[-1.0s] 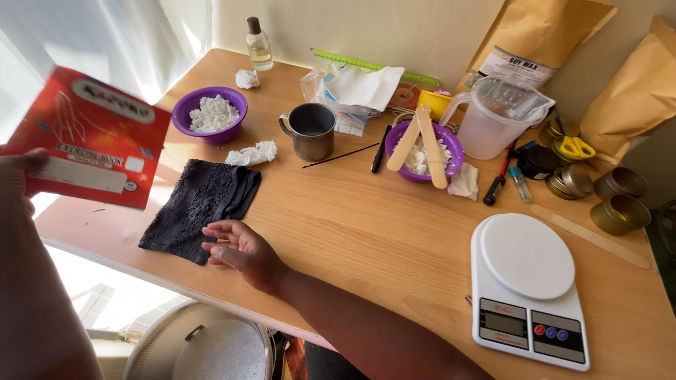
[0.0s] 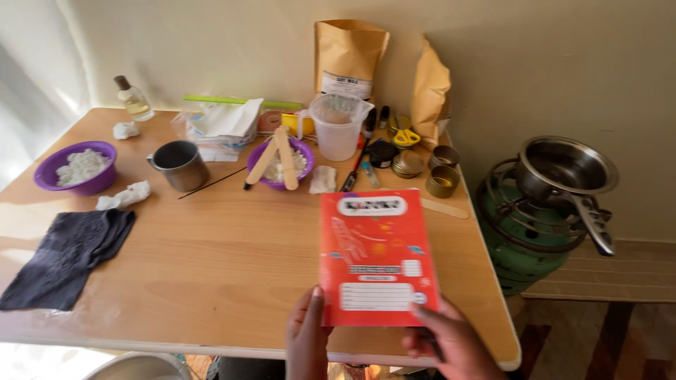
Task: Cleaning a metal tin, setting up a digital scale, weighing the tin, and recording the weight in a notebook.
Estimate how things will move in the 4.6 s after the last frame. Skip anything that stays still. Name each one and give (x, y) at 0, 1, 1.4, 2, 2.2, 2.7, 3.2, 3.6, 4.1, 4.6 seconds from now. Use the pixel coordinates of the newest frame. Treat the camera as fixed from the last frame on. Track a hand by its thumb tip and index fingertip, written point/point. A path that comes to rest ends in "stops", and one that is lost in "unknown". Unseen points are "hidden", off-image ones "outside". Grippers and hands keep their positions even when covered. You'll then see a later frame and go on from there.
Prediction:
red exercise book: (377, 256) (456, 269) (452, 283) (444, 287) (444, 284) (444, 285) (452, 267) (438, 253) stops
black pen: (434, 346) (440, 332) (442, 326) (489, 295) (453, 317) (514, 298) (577, 278) (526, 232) (407, 245) (416, 257)
left hand: (319, 294)/(334, 291) (433, 331)/(413, 282) (319, 276)/(375, 260) (364, 310)/(346, 284) (388, 307)/(345, 276) (378, 309)/(342, 275) (396, 325)/(387, 305) (414, 350)/(405, 312) (424, 336)/(393, 296) (421, 325)/(392, 297)
right hand: (414, 310)/(404, 301) (497, 298)/(499, 299) (437, 347)/(430, 307) (492, 307)/(479, 281) (463, 320)/(441, 306) (564, 301)/(579, 301) (536, 247)/(559, 243) (522, 217)/(532, 204) (393, 242)/(389, 251) (385, 262)/(389, 267)

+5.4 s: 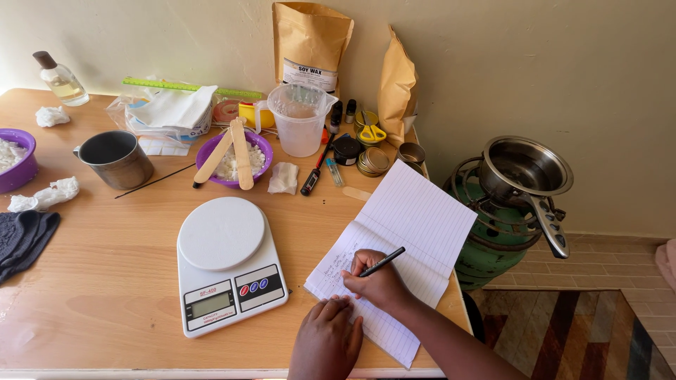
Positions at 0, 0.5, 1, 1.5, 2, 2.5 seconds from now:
black pen: (378, 264) (380, 264) (382, 263) (384, 261) (382, 265) (436, 240)
left hand: (360, 317)/(355, 307) (360, 318)/(355, 309) (360, 317)/(354, 306) (360, 317)/(355, 307) (360, 317)/(356, 311) (355, 319)/(352, 321)
right hand: (342, 274)/(361, 278) (344, 271)/(362, 278) (346, 269)/(363, 276) (343, 269)/(362, 276) (347, 267)/(362, 274) (396, 229)/(406, 240)

